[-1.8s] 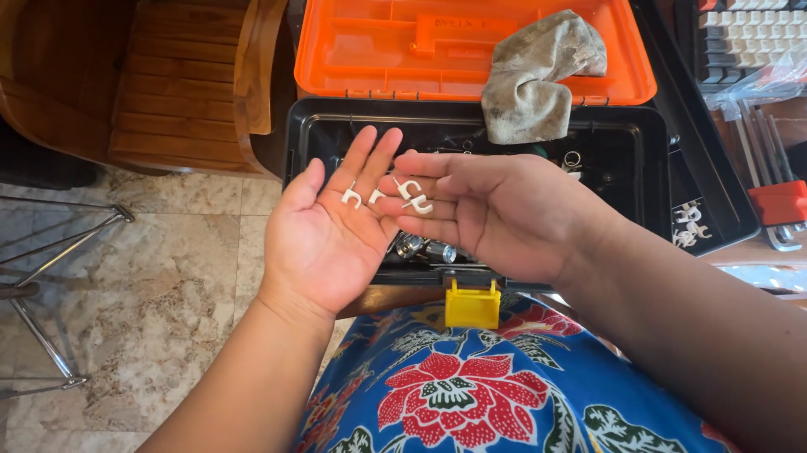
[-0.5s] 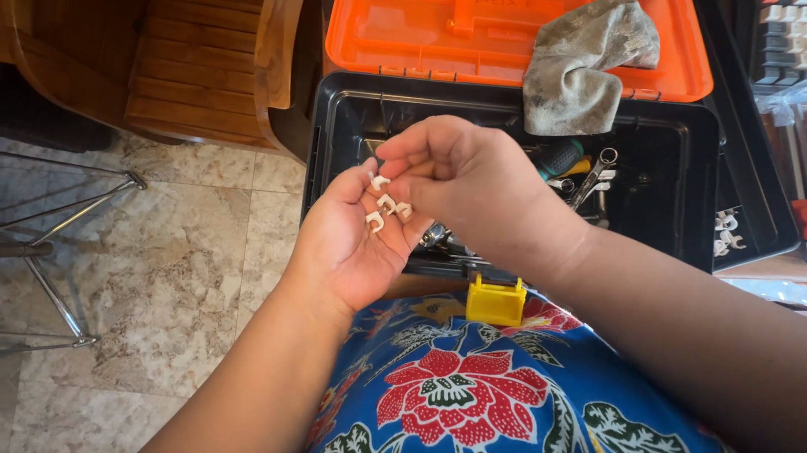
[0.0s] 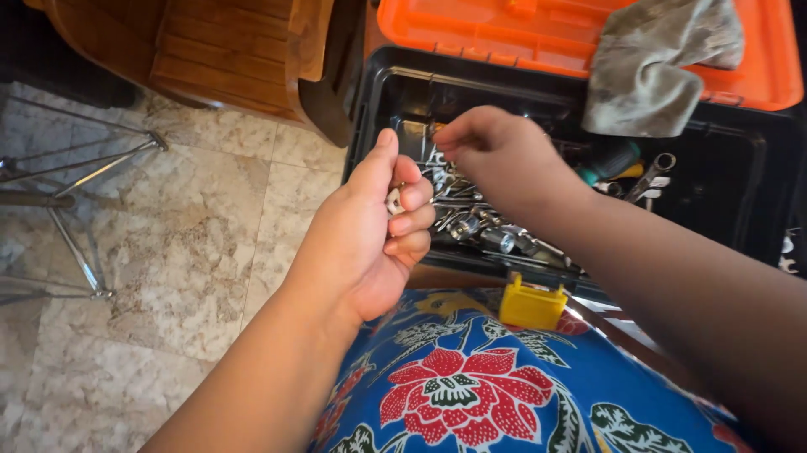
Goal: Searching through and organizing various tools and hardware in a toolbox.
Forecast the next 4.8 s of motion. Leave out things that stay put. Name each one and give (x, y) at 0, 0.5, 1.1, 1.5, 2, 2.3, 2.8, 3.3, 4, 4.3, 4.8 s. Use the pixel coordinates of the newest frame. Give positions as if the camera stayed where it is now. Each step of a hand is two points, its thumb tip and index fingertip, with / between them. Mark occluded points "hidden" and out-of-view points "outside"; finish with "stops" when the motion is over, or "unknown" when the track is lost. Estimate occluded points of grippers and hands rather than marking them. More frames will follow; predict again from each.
bunch of white cable clips: (395, 201) (389, 205) (395, 207) (393, 206) (394, 205) (399, 199) (410, 191) (512, 196) (611, 208) (634, 211) (663, 209)
silver blind rivet: hidden hidden hidden hidden hidden hidden (502, 43) (627, 129) (691, 191) (662, 195) (656, 207)
left hand: (386, 138)/(410, 172) (379, 142)/(396, 182) (393, 148)/(404, 185) (390, 146)/(402, 181) (393, 145)/(402, 180) (397, 143)/(407, 172) (407, 132)/(423, 152) (524, 136)/(546, 158) (643, 157)/(659, 179) (667, 162)/(681, 184) (702, 160)/(718, 183)
right hand: (454, 151)/(445, 140) (407, 193)/(404, 172) (401, 182)/(410, 194) (398, 188)/(411, 195) (394, 197)/(403, 193) (407, 166)/(396, 169) (552, 43)/(530, 43) (697, 120)/(678, 100) (762, 194)/(763, 181) (701, 201)/(694, 186) (786, 231)/(769, 217)

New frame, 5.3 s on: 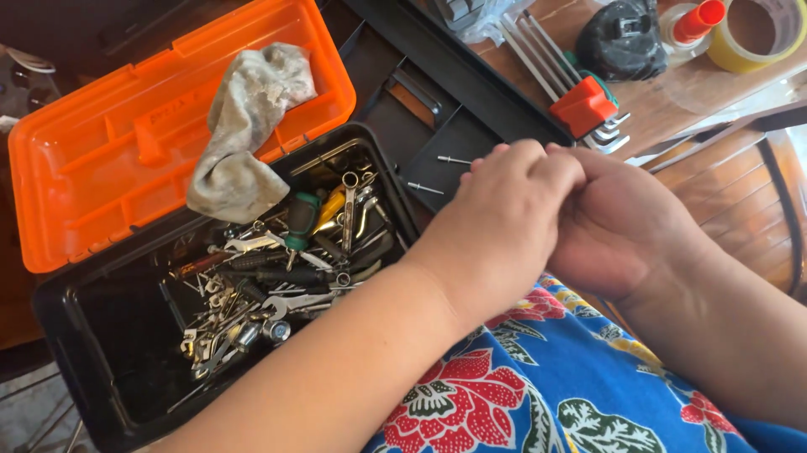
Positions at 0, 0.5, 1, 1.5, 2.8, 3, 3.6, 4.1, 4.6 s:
left hand: (551, 195)/(569, 180) (547, 217)/(576, 175) (523, 249)/(561, 188) (474, 247)/(505, 206) (388, 260)/(407, 221) (378, 265)/(395, 223) (214, 344)/(204, 312) (232, 368)/(223, 317) (257, 354)/(229, 308)
right hand: (540, 151)/(503, 156) (552, 152)/(508, 148) (531, 163)/(499, 159) (505, 170)/(483, 172) (487, 220)/(468, 206) (505, 166)/(484, 161) (291, 306)/(276, 308) (244, 327)/(216, 317) (248, 309)/(232, 293)

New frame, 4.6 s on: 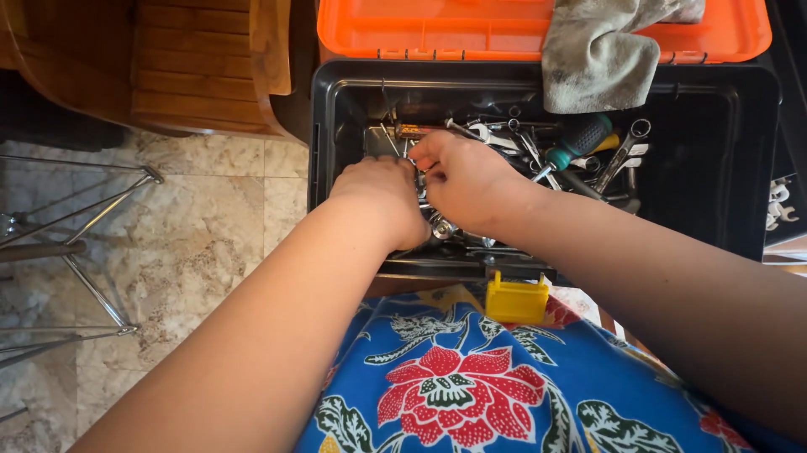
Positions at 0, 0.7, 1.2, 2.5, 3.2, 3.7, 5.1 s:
offset ring wrench: hidden hidden hidden (431, 185) (518, 123) (645, 88) (528, 39)
small bunch of metal rivets and nails: hidden hidden hidden hidden hidden (408, 165) (560, 144)
left hand: (419, 230)/(398, 174) (403, 221)/(397, 194) (408, 205)/(398, 191) (401, 153)/(427, 181) (429, 156)/(434, 164) (410, 161)/(424, 143) (529, 63)/(589, 92)
right hand: (435, 183)/(418, 160) (450, 166)/(437, 149) (502, 146)/(483, 130) (477, 212)/(454, 149) (486, 167)/(484, 144) (640, 51)/(612, 60) (590, 154)/(561, 99)

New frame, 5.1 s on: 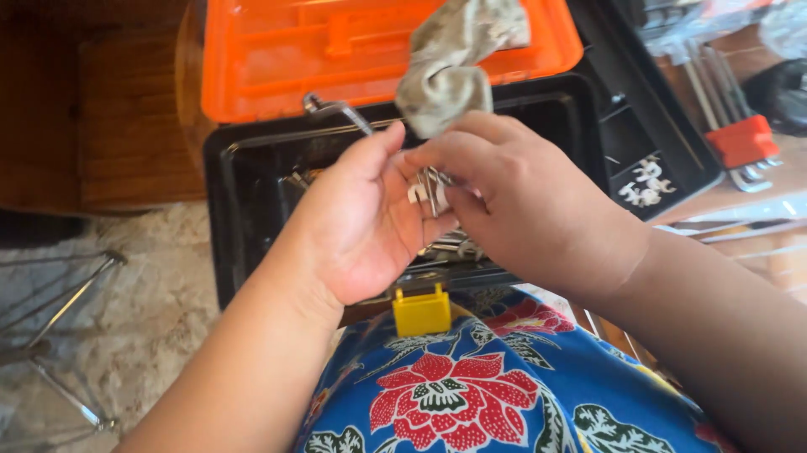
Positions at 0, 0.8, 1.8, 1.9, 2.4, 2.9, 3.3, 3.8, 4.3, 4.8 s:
pair of white cable clips: (422, 191) (524, 171) (519, 151) (519, 148) (519, 140) (512, 133) (498, 143) (484, 147) (488, 159) (499, 165)
small bunch of metal rivets and nails: (432, 189) (554, 145) (555, 153) (557, 153) (568, 152) (528, 147) (499, 143) (572, 129) (660, 106) (639, 147)
left hand: (395, 125)/(448, 140) (472, 119)/(538, 149) (459, 105)/(523, 113) (457, 110)/(518, 113) (480, 132)/(512, 111) (478, 136)/(504, 105) (460, 124)/(494, 110) (461, 141)/(482, 113) (465, 154)/(482, 133) (475, 160)/(491, 147)
right hand: (456, 194)/(411, 158) (555, 164)/(534, 138) (510, 167)/(506, 165) (523, 151)/(514, 153) (562, 127)/(524, 116) (501, 154)/(501, 158) (510, 166)/(513, 159) (580, 141)/(569, 132) (675, 108)/(662, 90) (660, 124)/(630, 113)

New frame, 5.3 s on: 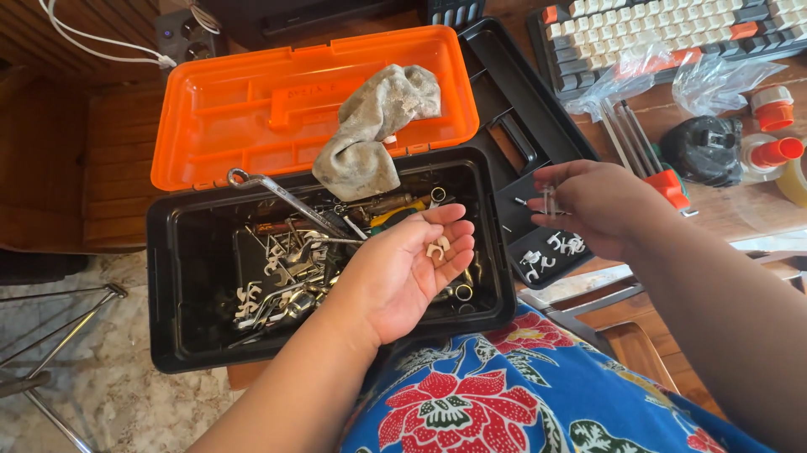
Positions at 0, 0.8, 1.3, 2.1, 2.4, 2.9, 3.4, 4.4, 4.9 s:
pair of white cable clips: (438, 248) (482, 221) (547, 220) (567, 244) (541, 245) stops
large chrome ring wrench: hidden hidden hidden hidden hidden hidden hidden (313, 291) (331, 270)
left hand: (437, 227)/(457, 213) (458, 194)/(494, 191) (491, 166)/(548, 194) (459, 175)/(505, 201) (417, 179)/(478, 194) (295, 226)/(326, 219) (293, 320)/(289, 296) (293, 319)/(291, 294) (280, 307)/(303, 278)
right hand: (552, 197)/(538, 180) (513, 206)/(508, 170) (521, 232)/(506, 206) (542, 259)/(543, 250) (550, 230)/(539, 225) (408, 226)/(397, 223) (327, 291)/(320, 286) (339, 299)/(325, 272) (386, 262)/(380, 251)

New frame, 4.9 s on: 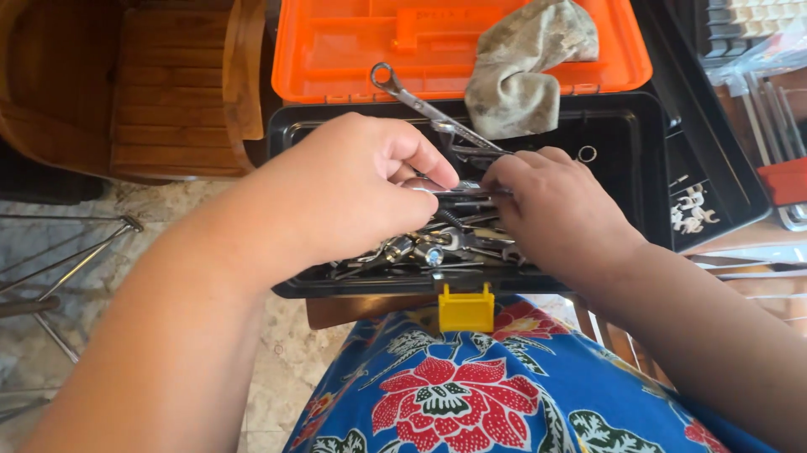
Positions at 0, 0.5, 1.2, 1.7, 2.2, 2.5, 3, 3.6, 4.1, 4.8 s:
large chrome ring wrench: (456, 189) (446, 105) (520, 77) (599, 65) (563, 68) (372, 50) (495, 51) (764, 73) (667, 77) (659, 98)
left hand: (428, 206)/(446, 184) (358, 45)/(397, 68) (382, 156)/(373, 130) (426, 223)/(428, 179) (449, 195)/(438, 143) (346, 37)/(404, 33) outside (489, 64)/(497, 29) (480, 74)/(484, 40) (439, 75)/(448, 36)
right hand: (499, 197)/(492, 186) (500, 171)/(498, 155) (525, 154)/(511, 142) (568, 112)/(546, 98) (546, 40)/(515, 31) (489, 144)/(470, 128) (602, 160)/(596, 116) (780, 152)/(802, 123) (702, 138)/(716, 113) (731, 103)/(721, 90)

